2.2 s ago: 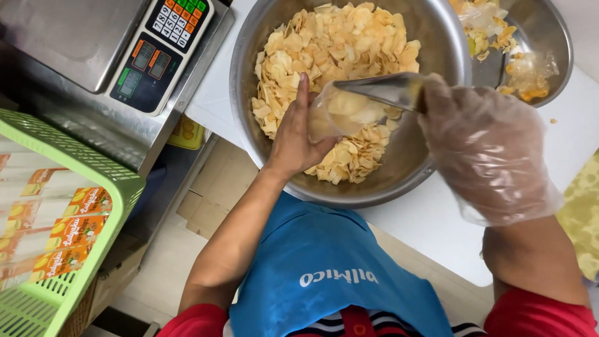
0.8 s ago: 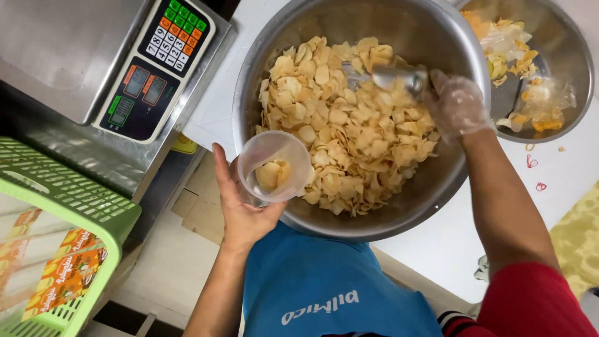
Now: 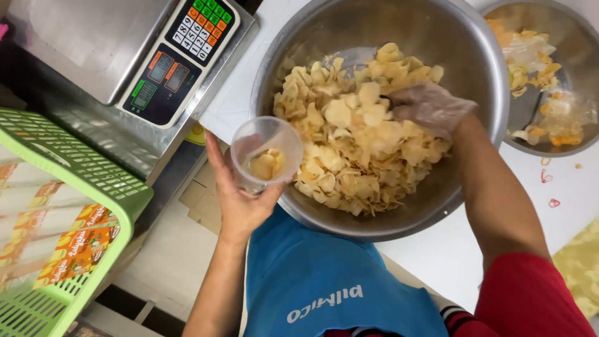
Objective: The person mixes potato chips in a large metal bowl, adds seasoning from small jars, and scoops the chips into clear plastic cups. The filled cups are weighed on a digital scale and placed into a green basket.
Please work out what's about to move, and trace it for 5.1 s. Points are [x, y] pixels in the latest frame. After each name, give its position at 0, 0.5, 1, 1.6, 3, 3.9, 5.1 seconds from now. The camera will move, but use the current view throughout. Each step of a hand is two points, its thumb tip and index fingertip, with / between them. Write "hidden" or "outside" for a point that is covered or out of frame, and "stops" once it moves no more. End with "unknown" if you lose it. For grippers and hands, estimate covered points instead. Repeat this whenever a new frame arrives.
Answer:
metal scoop: [367, 105] [436, 147] [481, 101] [421, 72] [406, 129] [312, 131] [398, 71]
clear plastic cup: [267, 152] [373, 151] [370, 154] [294, 143] [361, 149] [273, 188] [267, 155]
clear pouch with orange label: [249, 178] [353, 159] [348, 164] [275, 168] [339, 167] [252, 199] [246, 167]
left hand: [292, 173]/[207, 132] [368, 172]/[344, 123] [370, 174]/[329, 128] [312, 166]/[237, 123] [373, 176]/[320, 117] [286, 199]/[214, 157] [265, 175]/[219, 125]
right hand: [392, 114]/[390, 111] [486, 144]/[476, 145] [528, 110]/[529, 115] [448, 84]/[450, 86] [480, 168]/[459, 128] [295, 190]/[312, 168] [416, 88]/[428, 87]

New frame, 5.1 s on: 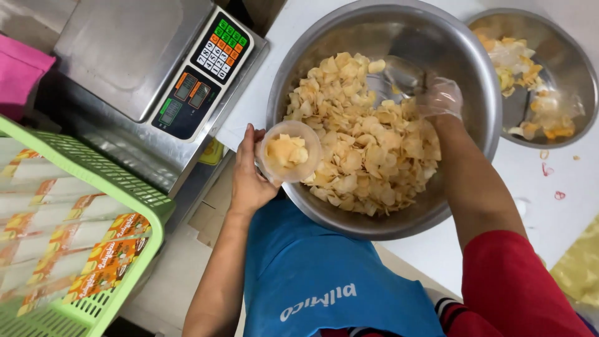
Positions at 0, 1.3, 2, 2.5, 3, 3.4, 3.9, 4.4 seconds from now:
metal scoop: [398, 77] [403, 120] [386, 90] [369, 86] [323, 80] [343, 81] [323, 87] [317, 93]
clear plastic cup: [290, 152] [381, 121] [362, 147] [342, 135] [311, 132] [319, 130] [315, 135] [312, 137]
clear pouch with orange label: [271, 164] [347, 134] [323, 147] [296, 145] [269, 146] [266, 144] [266, 143] [276, 147]
left hand: [288, 171]/[247, 124] [347, 156]/[331, 93] [321, 171]/[318, 105] [302, 172]/[280, 106] [283, 169]/[247, 110] [282, 172]/[237, 114] [277, 164]/[234, 113] [282, 181]/[259, 119]
right hand: [416, 90]/[427, 89] [474, 127]/[478, 109] [371, 147]/[381, 129] [347, 155]/[356, 139] [323, 145]/[327, 130] [321, 143]/[327, 129] [321, 140]/[330, 129] [328, 145]/[329, 134]

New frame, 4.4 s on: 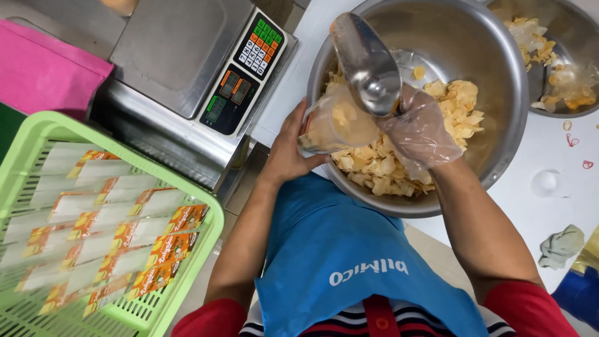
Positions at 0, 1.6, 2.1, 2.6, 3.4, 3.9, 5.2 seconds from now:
metal scoop: [367, 67] [355, 79] [566, 115] [536, 160] [507, 203] [567, 169] [420, 78]
clear plastic cup: [352, 118] [349, 131] [516, 113] [475, 202] stops
clear pouch with orange label: [323, 127] [318, 132] [262, 53] [145, 12] [159, 30] [145, 17] [271, 76]
left hand: [329, 161]/[306, 102] [332, 152]/[297, 98] [292, 83]/[226, 33] [188, 30]/[120, 9] [172, 26]/[117, 11] [174, 31]/[98, 16] [291, 104]/[228, 53]
right hand: [380, 116]/[379, 105] [373, 125]/[372, 118] [574, 150]/[572, 158] unknown

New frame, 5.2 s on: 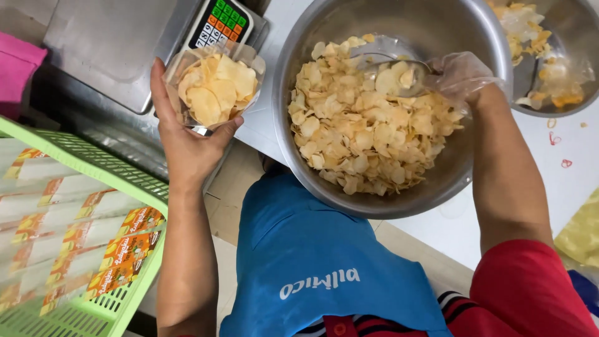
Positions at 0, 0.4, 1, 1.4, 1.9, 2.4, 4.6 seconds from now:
metal scoop: [398, 77] [396, 59] [345, 79] [389, 77] [405, 74] [434, 90] hidden
clear pouch with orange label: [213, 86] [227, 103] [219, 126] [259, 119] [320, 103] [306, 95] outside
left hand: [240, 116]/[155, 63] [246, 133]/[171, 80] [249, 149]/[165, 106] [272, 138]/[215, 86] [321, 137]/[281, 67] [306, 125]/[263, 50] outside
right hand: [419, 72]/[434, 76] [423, 53]/[436, 65] [362, 86]/[366, 85] [424, 84]/[426, 78] [454, 69]/[468, 64] [483, 107]/[477, 98] unknown

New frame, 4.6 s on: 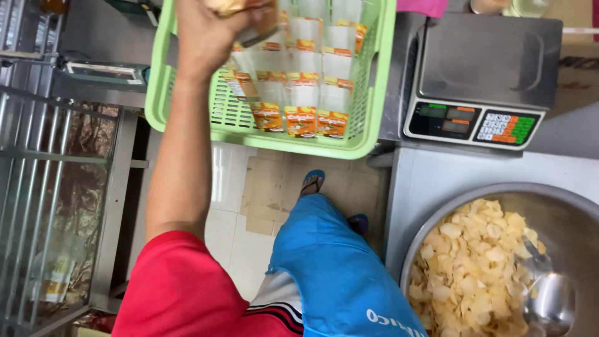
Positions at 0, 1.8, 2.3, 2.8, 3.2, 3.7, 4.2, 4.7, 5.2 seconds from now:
metal scoop: hidden [460, 250] [498, 291] outside outside outside outside outside [593, 329]
clear plastic cup: outside outside outside outside outside outside outside [546, 334] [520, 296]
clear pouch with orange label: [245, 14] [202, 0] [202, 0] hidden hidden hidden hidden hidden hidden
clear pouch with orange label: [240, 77] [222, 51] [281, 63] [334, 75] [502, 287] [500, 305] [518, 321] [476, 299] [450, 277]
left hand: [264, 14]/outside [210, 56]/[205, 39] unknown

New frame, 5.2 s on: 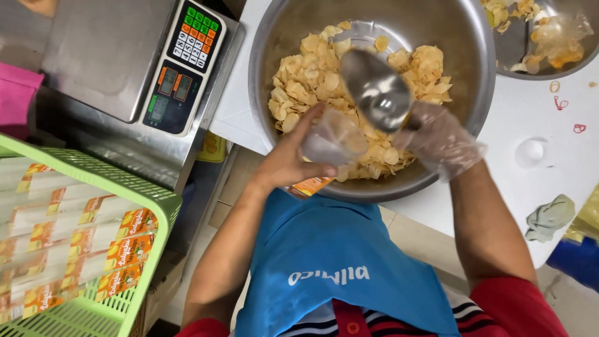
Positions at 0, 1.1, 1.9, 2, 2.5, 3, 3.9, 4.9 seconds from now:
metal scoop: [376, 90] [434, 92] [372, 81] [370, 78] [378, 71] [412, 77] [363, 78] [392, 75]
clear plastic cup: [334, 139] [224, 138] [264, 113] [273, 109] [336, 100] [357, 98] [312, 133] [357, 99]
clear pouch with orange label: [314, 178] [239, 163] [243, 134] [252, 130] [319, 114] [334, 112] [289, 142] [339, 110]
left hand: [338, 176]/[322, 103] [247, 157]/[186, 110] [280, 140]/[214, 89] [286, 138]/[224, 85] [345, 125]/[308, 67] [356, 126]/[318, 60] [320, 160]/[260, 85] [352, 125]/[327, 51]
right hand: [375, 128]/[372, 112] [458, 100]/[462, 99] [391, 85]/[386, 83] [399, 85]/[394, 80] [422, 85]/[420, 77] [463, 78]/[464, 50] [375, 93]/[367, 91] [434, 70]/[425, 61]

